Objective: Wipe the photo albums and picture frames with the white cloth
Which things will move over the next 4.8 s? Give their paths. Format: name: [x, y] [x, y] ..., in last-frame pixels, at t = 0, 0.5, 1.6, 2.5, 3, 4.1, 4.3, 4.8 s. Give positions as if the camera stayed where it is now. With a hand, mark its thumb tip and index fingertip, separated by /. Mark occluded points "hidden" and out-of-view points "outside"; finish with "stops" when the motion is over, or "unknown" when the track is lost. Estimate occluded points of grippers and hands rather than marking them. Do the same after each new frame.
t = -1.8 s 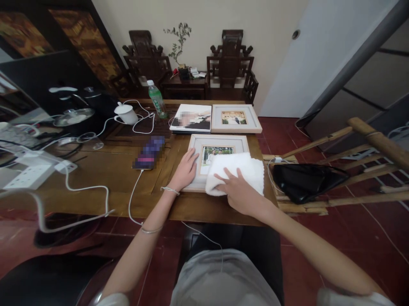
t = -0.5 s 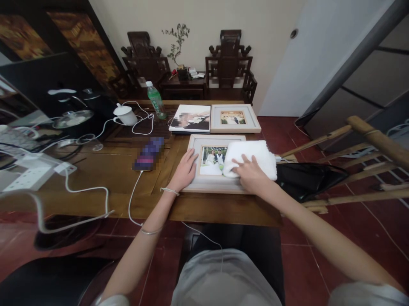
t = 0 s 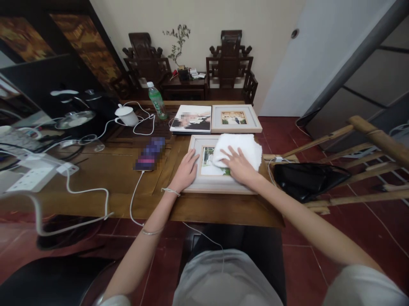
white cloth: [238, 151] [233, 161] [210, 136] [256, 169] [246, 145] [237, 139] [239, 157] [233, 166]
right hand: [234, 166]/[219, 160] [227, 177]/[217, 172] [200, 146]/[196, 146] [250, 187]/[237, 183] [239, 159]/[229, 153] [232, 153]/[221, 147] [230, 173]/[221, 168] [227, 182]/[214, 175]

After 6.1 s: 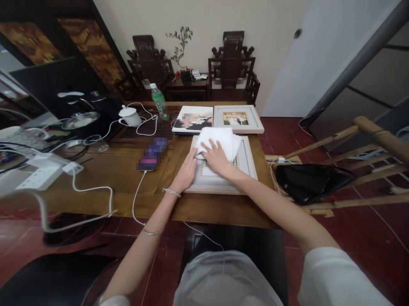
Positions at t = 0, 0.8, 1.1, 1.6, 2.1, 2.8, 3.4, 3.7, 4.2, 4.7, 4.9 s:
white cloth: [217, 144] [247, 171] [221, 169] [256, 168] [250, 145] [234, 163] [230, 136] [255, 145] [229, 162] [220, 166] [250, 165]
left hand: [197, 159]/[198, 149] [197, 159]/[203, 156] [197, 159]/[202, 156] [201, 164]/[203, 157] [200, 165]/[203, 157] [201, 165]/[204, 157] [200, 165]/[203, 157] [200, 164]/[203, 157] [199, 161]/[201, 153] [194, 158]/[194, 147] [200, 164]/[199, 151]
right hand: [207, 158]/[201, 154] [239, 190]/[228, 190] [210, 188]/[207, 189] [256, 189]/[241, 190] [247, 161]/[235, 160] [233, 179]/[216, 176] [223, 149]/[215, 148] [247, 159]/[238, 155] [227, 177]/[210, 172] [222, 182]/[205, 184] [247, 182]/[230, 181]

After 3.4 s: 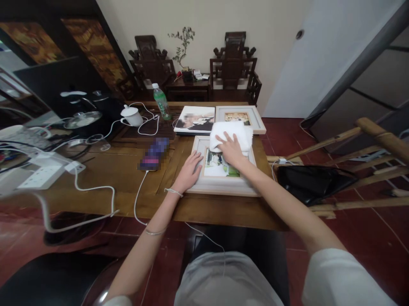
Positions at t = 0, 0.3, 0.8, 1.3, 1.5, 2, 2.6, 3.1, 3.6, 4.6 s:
white cloth: [231, 137] [257, 146] [231, 163] [222, 167] [252, 166] [226, 162] [253, 177] [268, 179] [261, 177] [261, 177]
picture frame with green garden wedding photo: [222, 163] [222, 163] [222, 163] [222, 163] [222, 163] [222, 163] [222, 164] [197, 157] [244, 120] [282, 121]
left hand: [202, 165]/[205, 158] [202, 165]/[205, 158] [201, 161]/[202, 154] [196, 159]/[196, 148] [202, 165]/[201, 151] [199, 163]/[199, 150] [200, 170]/[199, 171] [161, 174]/[168, 171] [213, 123]/[218, 123] unknown
right hand: [225, 150]/[217, 149] [249, 160]/[239, 156] [228, 177]/[211, 173] [223, 183]/[206, 185] [248, 183]/[232, 182] [226, 179]/[210, 178] [259, 203]/[236, 199] [272, 202]/[254, 201] [285, 137]/[282, 131] [314, 148]/[319, 143]

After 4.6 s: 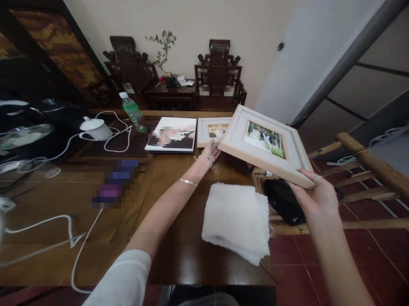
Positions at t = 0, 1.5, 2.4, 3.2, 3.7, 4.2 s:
white cloth: [236, 220] [236, 220] [236, 220] [236, 220] [244, 222] [232, 218]
picture frame with green garden wedding photo: [265, 141] [254, 130] [223, 135] stops
picture frame with golden wedding photo: hidden [178, 209] [185, 202] [184, 200] [179, 199] [167, 193]
right hand: [300, 172]/[305, 167] [289, 148]/[291, 140] [246, 146]/[248, 140] [242, 142]/[247, 136] [255, 211]/[257, 211] [247, 202]/[248, 205]

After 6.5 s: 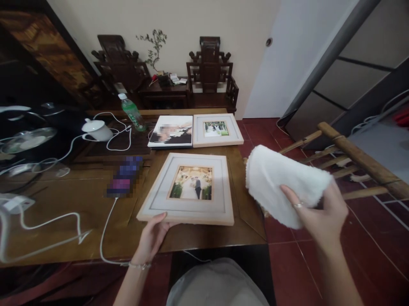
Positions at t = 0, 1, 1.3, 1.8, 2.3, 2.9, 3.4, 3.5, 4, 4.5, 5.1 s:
white cloth: [284, 185] [236, 177] [236, 171] [200, 149] [234, 146] [240, 164] [243, 179] [245, 183] [239, 172] [234, 163] [232, 187]
picture frame with golden wedding photo: [191, 184] [206, 173] stops
left hand: [167, 211]/[169, 199] [184, 183]/[182, 172] [183, 180]/[191, 169] [180, 179]/[192, 169] [181, 179]/[191, 170] stops
right hand: [285, 187]/[297, 183] [241, 197]/[224, 193] [244, 190]/[226, 183] [193, 161]/[189, 161] [231, 157]/[223, 157] [243, 179]/[228, 174] [250, 198]/[230, 195] [252, 204]/[230, 200] [241, 188]/[224, 182] [233, 176]/[219, 169] [234, 208]/[214, 203]

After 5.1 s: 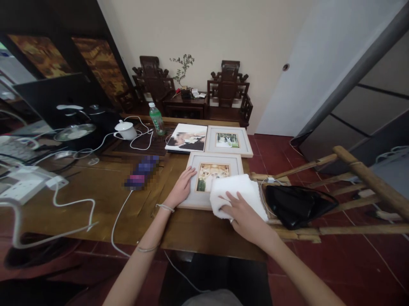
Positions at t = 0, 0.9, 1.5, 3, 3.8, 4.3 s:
white cloth: [238, 196] [231, 196] [232, 173] [234, 170] [228, 183] [223, 187]
right hand: [237, 218]/[218, 210] [235, 217]/[211, 207] [229, 190]/[215, 183] [230, 183]/[217, 175] [227, 199]/[210, 192] [219, 204]/[204, 199]

